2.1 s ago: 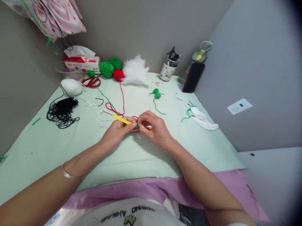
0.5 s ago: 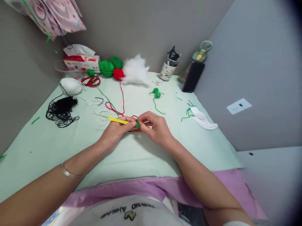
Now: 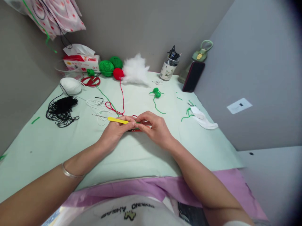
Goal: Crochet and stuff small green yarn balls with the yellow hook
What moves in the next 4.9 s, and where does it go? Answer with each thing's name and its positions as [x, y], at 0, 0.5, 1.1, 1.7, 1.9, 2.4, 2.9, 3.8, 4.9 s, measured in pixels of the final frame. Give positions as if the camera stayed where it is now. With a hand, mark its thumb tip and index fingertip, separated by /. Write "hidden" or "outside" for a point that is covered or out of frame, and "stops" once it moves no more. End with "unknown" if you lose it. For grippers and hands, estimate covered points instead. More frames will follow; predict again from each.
yellow crochet hook: [118, 121] [117, 119] [119, 120] [116, 117] [116, 117] [108, 114] [106, 114] [146, 140] [176, 165]
small green crochet piece: [137, 125] [136, 125] [136, 124] [132, 125] [132, 125] [125, 121] [126, 123] hidden [151, 143]
red thread snips: [135, 131] [135, 131] hidden hidden hidden [137, 131] [152, 122] [182, 129] [182, 129]
left hand: [137, 121]/[135, 125] [137, 120]/[133, 123] [139, 124]/[138, 127] [137, 123]/[130, 127] [136, 123]/[129, 127] [128, 114]/[123, 119] [132, 116]/[126, 121] [157, 148]/[150, 146] [159, 148]/[150, 132]
right hand: [136, 124]/[136, 124] [140, 122]/[139, 124] [139, 122]/[138, 126] [141, 121]/[137, 124] [143, 120]/[138, 123] [143, 131]/[142, 131] [155, 128]/[150, 128] [154, 142]/[156, 129] [160, 150]/[152, 145]

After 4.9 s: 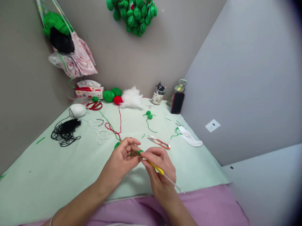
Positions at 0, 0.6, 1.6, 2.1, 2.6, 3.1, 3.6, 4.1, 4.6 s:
yellow crochet hook: [157, 168] [174, 160] [174, 153] [170, 156] [171, 157] [174, 166] [169, 162] [165, 157] [169, 154]
small green crochet piece: [140, 153] [157, 150] [148, 151] [155, 155] [155, 154] [156, 157] [153, 153] stops
left hand: [146, 157]/[140, 146] [140, 159]/[140, 134] [150, 149]/[148, 146] [149, 163]/[147, 162] [118, 131]/[124, 124] [142, 141]/[149, 157] [154, 152]/[152, 140] stops
right hand: [147, 159]/[140, 153] [161, 153]/[158, 148] [165, 149]/[162, 146] [156, 152]/[157, 149] [156, 151]/[158, 149] [157, 155]/[160, 153] [155, 153]/[155, 151] [153, 151]/[153, 149] [159, 151]/[157, 146]

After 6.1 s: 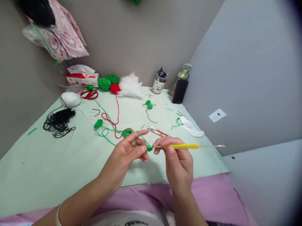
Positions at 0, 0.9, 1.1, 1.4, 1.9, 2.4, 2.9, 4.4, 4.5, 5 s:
yellow crochet hook: [182, 146] [166, 170] [166, 174] [180, 145] [183, 153] [180, 151] [184, 144] [171, 175] [186, 155] [175, 162]
small green crochet piece: [149, 148] [149, 146] [148, 151] [147, 148] [145, 142] [148, 147] [145, 148] [148, 152] [145, 146] [150, 149]
left hand: [151, 143]/[151, 131] [151, 146]/[144, 126] [150, 144]/[148, 131] [149, 144]/[149, 131] [148, 140]/[151, 133] [150, 143]/[150, 131] [148, 144]/[152, 136] [151, 146]/[152, 134] [149, 144]/[151, 134] [151, 143]/[154, 136]
right hand: [169, 145]/[161, 146] [152, 157]/[148, 147] [154, 157]/[148, 148] [168, 144]/[158, 146] [163, 146]/[155, 143] [161, 145]/[157, 144] [171, 144]/[165, 145] [156, 154]/[149, 149] [165, 149]/[157, 146] [160, 150]/[153, 147]

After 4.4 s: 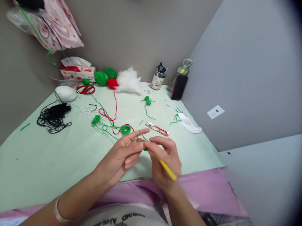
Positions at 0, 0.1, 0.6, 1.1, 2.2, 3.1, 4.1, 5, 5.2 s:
yellow crochet hook: [168, 169] [183, 150] [172, 157] [175, 136] [159, 170] [176, 164] [185, 157] [176, 147] [166, 161]
small green crochet piece: [145, 148] [142, 141] [147, 144] [147, 144] [145, 146] [143, 143] [145, 143] [146, 144] [147, 147]
right hand: [153, 150]/[146, 144] [162, 144]/[155, 141] [157, 145]/[150, 142] [165, 137]/[157, 140] [153, 148]/[145, 143] [158, 151]/[150, 148] [161, 149]/[154, 147] [155, 143]/[149, 141] [155, 147]/[148, 142]

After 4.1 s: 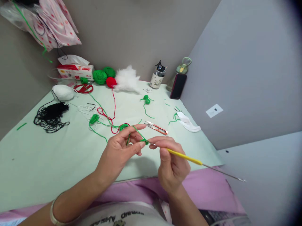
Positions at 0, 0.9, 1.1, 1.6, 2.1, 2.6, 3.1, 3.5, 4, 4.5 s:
yellow crochet hook: [184, 156] [175, 146] [166, 160] [174, 139] [179, 141] [165, 170] [180, 147] [176, 145] [174, 140] [179, 143]
left hand: [145, 141]/[145, 125] [150, 141]/[149, 127] [148, 139]/[150, 131] [147, 139]/[148, 131] [144, 138]/[148, 131] [146, 139]/[149, 130] [145, 138]/[147, 129] [148, 141]/[152, 133] [146, 139]/[150, 132] [146, 139]/[146, 130]
right hand: [160, 148]/[153, 146] [154, 142]/[148, 140] [154, 146]/[148, 141] [161, 137]/[154, 138] [167, 140]/[158, 141] [153, 149]/[146, 145] [165, 141]/[158, 142] [158, 140]/[153, 139] [160, 139]/[154, 138] [165, 140]/[158, 140]

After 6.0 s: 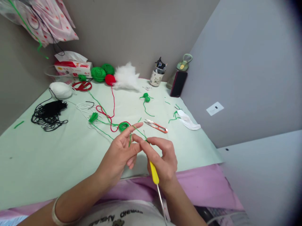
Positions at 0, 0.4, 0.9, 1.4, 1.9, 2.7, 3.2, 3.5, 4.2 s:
yellow crochet hook: [154, 171] [176, 146] [173, 141] [179, 142] [158, 174] [179, 141] [180, 147] [174, 142] [157, 172]
left hand: [148, 143]/[144, 125] [149, 142]/[146, 126] [146, 138]/[146, 127] [145, 139]/[146, 128] [148, 142]/[146, 126] [145, 139]/[147, 127] [145, 137]/[148, 130] [147, 140]/[149, 130] [146, 139]/[145, 125]
right hand: [149, 150]/[140, 144] [158, 140]/[151, 139] [158, 138]/[152, 138] [163, 139]/[155, 140] [147, 149]/[139, 144] [166, 138]/[158, 140] [160, 141]/[153, 138] [158, 137]/[151, 137] [149, 150]/[140, 144]

